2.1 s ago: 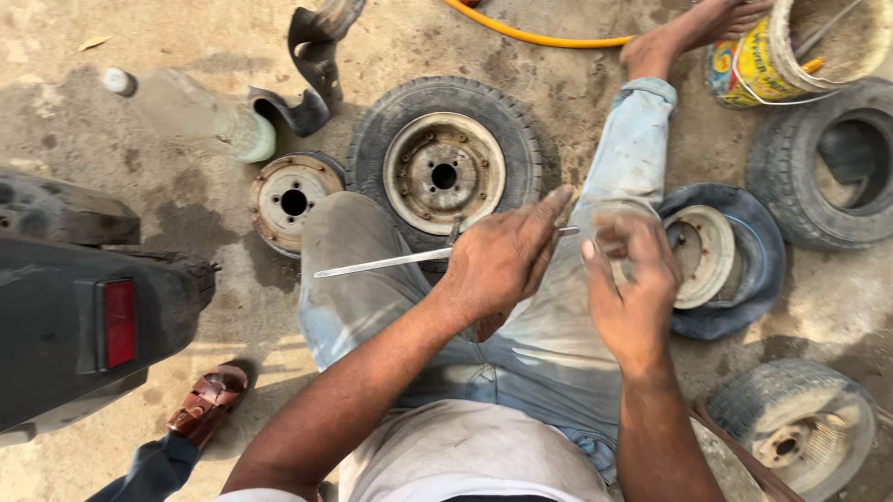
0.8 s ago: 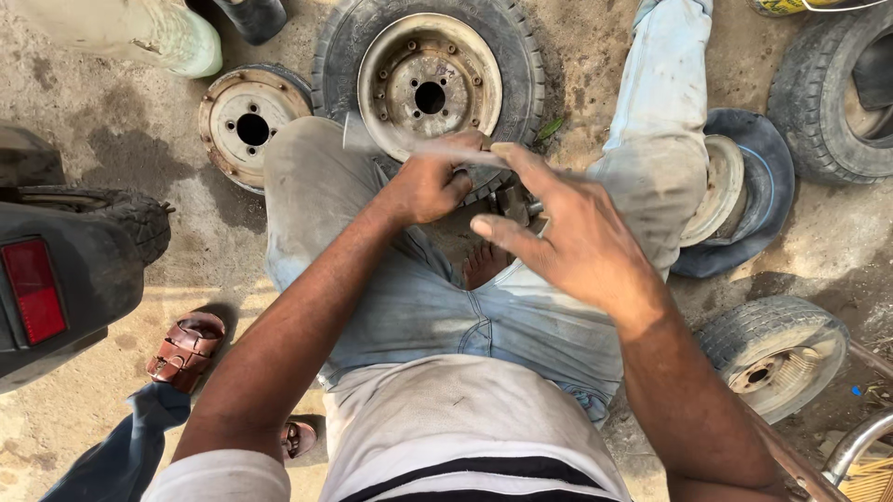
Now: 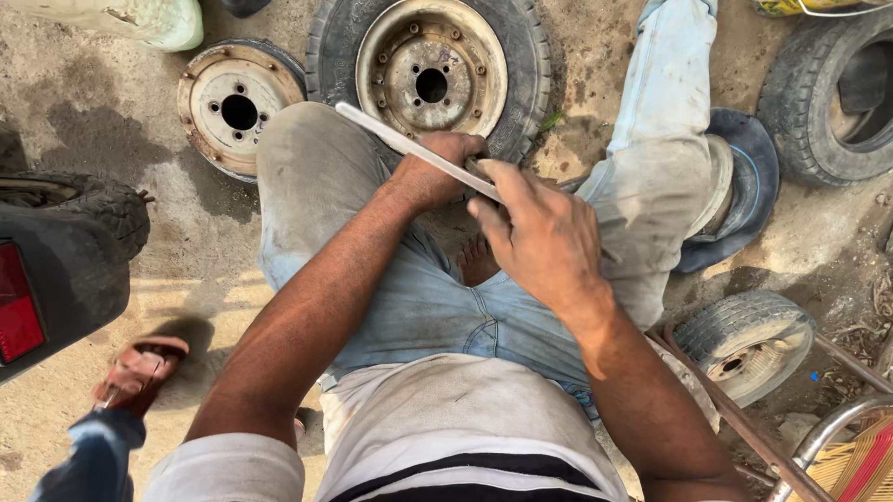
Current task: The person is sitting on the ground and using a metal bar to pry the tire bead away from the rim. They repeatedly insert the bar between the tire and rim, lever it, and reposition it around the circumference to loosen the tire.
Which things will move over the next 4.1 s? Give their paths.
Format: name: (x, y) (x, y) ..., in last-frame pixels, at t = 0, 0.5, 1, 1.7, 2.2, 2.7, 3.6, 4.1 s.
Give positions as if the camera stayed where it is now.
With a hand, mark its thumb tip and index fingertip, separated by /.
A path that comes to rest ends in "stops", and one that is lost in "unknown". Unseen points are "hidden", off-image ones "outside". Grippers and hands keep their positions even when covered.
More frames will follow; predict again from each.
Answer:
metal T-handle socket wrench: (446, 167) (568, 160) (487, 283) (534, 155) stops
left hand: (480, 177)/(480, 159) (464, 116)/(463, 120) (456, 107)/(443, 123) (443, 130)/(447, 134) (441, 133)/(442, 129) (453, 137)/(452, 146) (449, 94)/(449, 83) (482, 117)/(478, 107)
right hand: (473, 216)/(489, 172) (600, 200)/(602, 177) (514, 310)/(506, 268) outside unknown

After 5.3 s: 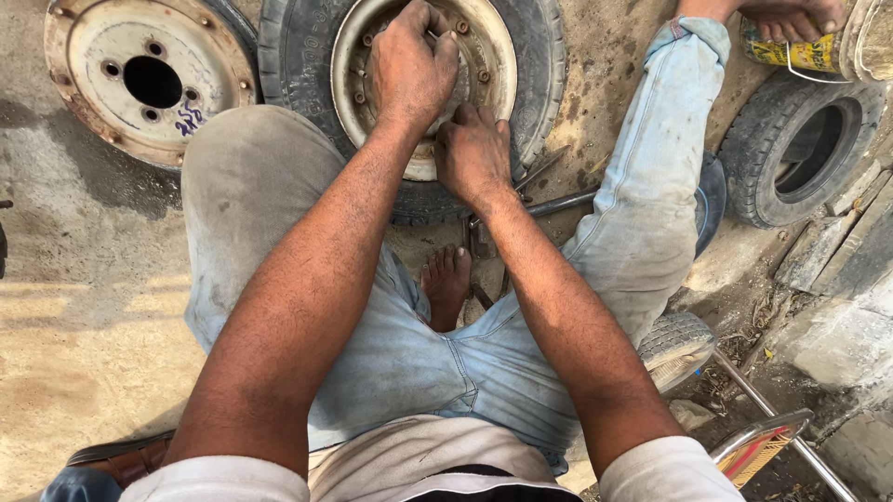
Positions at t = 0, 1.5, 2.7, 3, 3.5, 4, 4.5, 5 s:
metal T-handle socket wrench: (527, 180) (552, 203) (543, 215) (578, 270) (600, 316) (542, 272) (516, 378) (476, 368)
left hand: (448, 36)/(442, 40) (407, 1)/(410, 5) (455, 178)/(471, 164) (470, 251)/(477, 236) (496, 291)/(499, 268) (627, 431)/(634, 409) (613, 244)/(694, 171) (602, 252)/(681, 204)
right hand: (442, 147)/(444, 144) (562, 157)/(553, 156) (551, 268)/(545, 248) (588, 255)/(575, 226) (594, 271)/(567, 236) (636, 223)/(639, 148) (467, 420)/(507, 377) (444, 415)/(456, 398)

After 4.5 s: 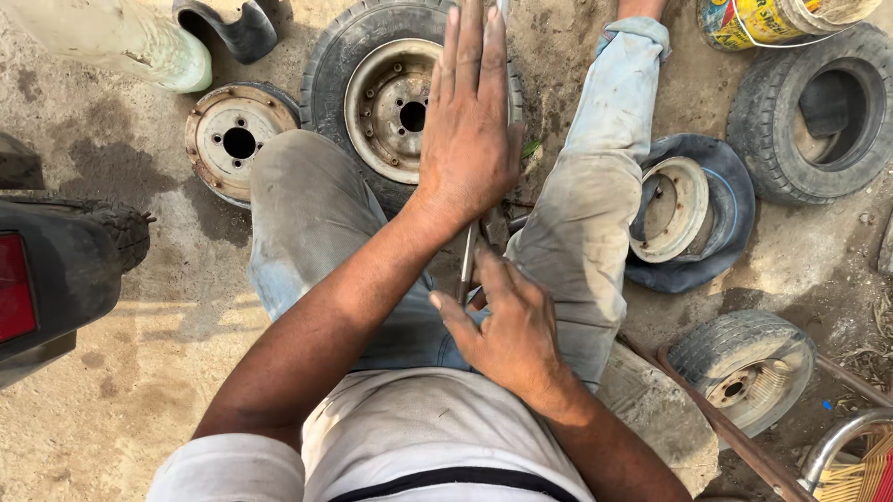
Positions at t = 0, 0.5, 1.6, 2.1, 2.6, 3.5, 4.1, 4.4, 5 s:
metal T-handle socket wrench: (473, 234) (439, 227) (451, 220) (467, 155) (453, 228) (447, 136) (516, 133) (446, 120) (456, 137)
left hand: (511, 112)/(495, 13) (496, 110)/(513, 46) (512, 83)/(507, 12) (549, 143)/(574, 92) (535, 73)/outside (499, 18)/outside (495, 207)/(475, 139) (421, 52)/(399, 28) (461, 60)/(442, 56)
right hand: (450, 293)/(478, 252) (428, 285)/(443, 283) (452, 267)/(471, 266) (582, 187)/(619, 92) (433, 289)/(453, 288) (435, 245)/(450, 280) (560, 57)/(588, 54) (535, 96)/(557, 135) (457, 180)/(491, 146)

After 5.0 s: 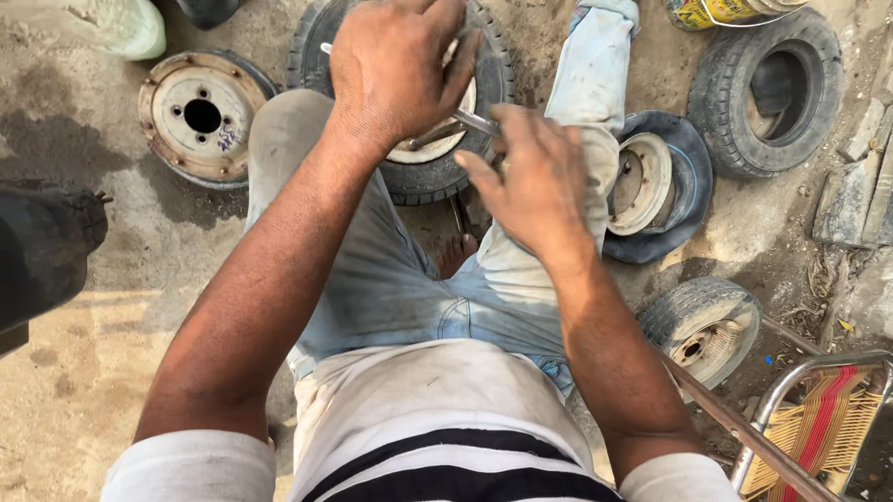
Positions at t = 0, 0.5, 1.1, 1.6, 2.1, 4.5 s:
metal T-handle socket wrench: (463, 116) (552, 59) (576, 60) (517, 56) (538, 7) hidden
left hand: (471, 32)/(450, 27) (328, 94)/(316, 70) (429, 115)/(419, 101) outside (530, 63)/outside outside
right hand: (464, 161)/(500, 126) (547, 71)/(562, 80) (543, 37)/(545, 21) (635, 25)/(633, 24) (619, 67)/(616, 56) (431, 177)/(439, 140)

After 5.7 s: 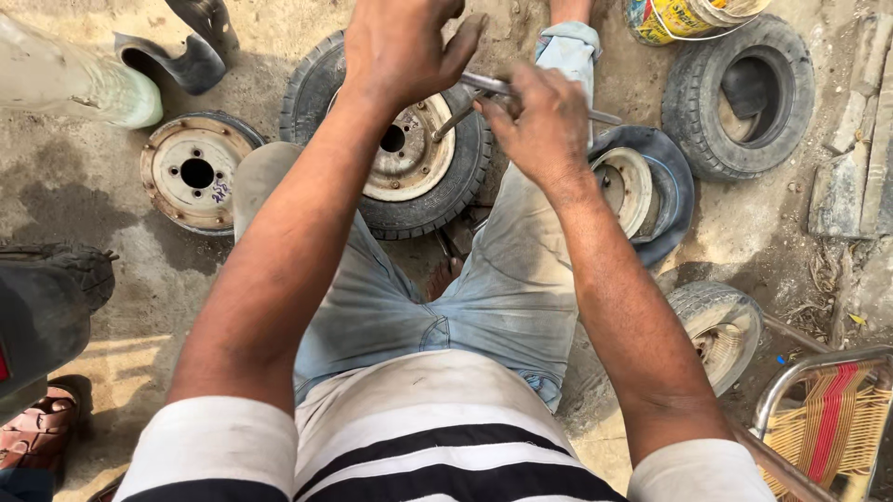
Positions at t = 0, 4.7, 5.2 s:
metal T-handle socket wrench: (495, 86) outside outside
right hand: (474, 100)/(504, 96) (498, 20)/(523, 44) (442, 55)/(453, 87)

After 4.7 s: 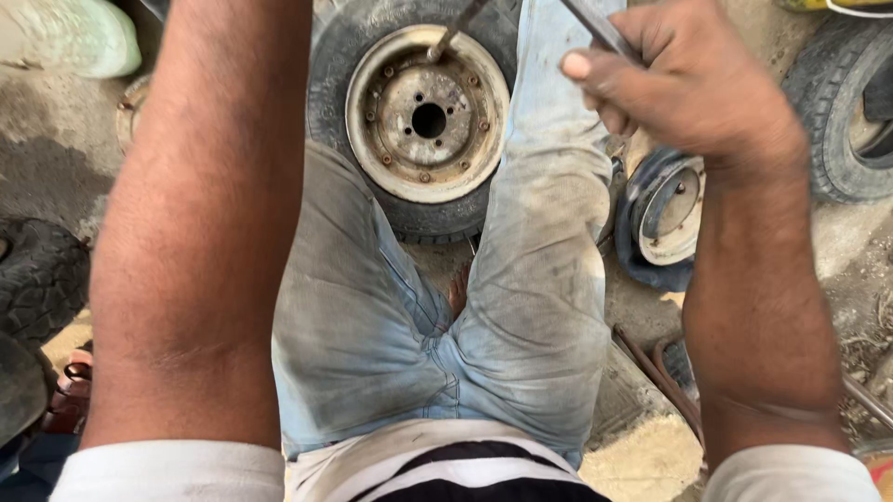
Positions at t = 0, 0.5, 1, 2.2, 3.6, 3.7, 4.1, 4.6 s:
metal T-handle socket wrench: (565, 7) (515, 16) (527, 62) (391, 119) (314, 131) (271, 146) (258, 143) (350, 66)
right hand: (588, 67)/(616, 96) (502, 127)/(510, 158) (515, 184)/(510, 231) (431, 216)/(470, 232) (460, 147)/(448, 156) (536, 79)/(509, 95) (381, 247)/(396, 272) (410, 131)/(413, 134)

